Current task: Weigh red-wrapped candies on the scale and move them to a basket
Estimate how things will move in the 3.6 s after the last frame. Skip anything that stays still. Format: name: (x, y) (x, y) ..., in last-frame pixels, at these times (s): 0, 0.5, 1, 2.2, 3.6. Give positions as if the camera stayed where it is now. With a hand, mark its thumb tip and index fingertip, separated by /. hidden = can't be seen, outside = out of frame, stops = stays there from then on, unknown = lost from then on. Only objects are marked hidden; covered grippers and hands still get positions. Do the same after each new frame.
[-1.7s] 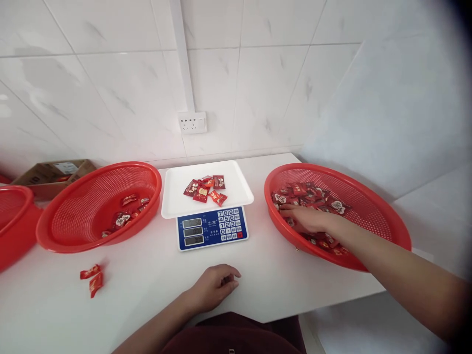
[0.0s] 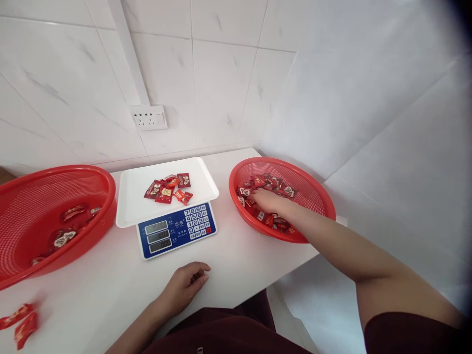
small red-wrapped candy: hidden (252, 174) (186, 181) (170, 180) (170, 180)
empty red plastic basket: outside outside hidden outside (14, 228)
left hand: (205, 275)/(211, 272) (205, 279)/(212, 275) (206, 282)/(212, 275) (23, 251)/(3, 262) (107, 218)/(96, 205)
right hand: (254, 204)/(248, 203) (244, 181)/(244, 178) (183, 190)/(181, 174) (203, 268)/(200, 272) (203, 269)/(200, 271)

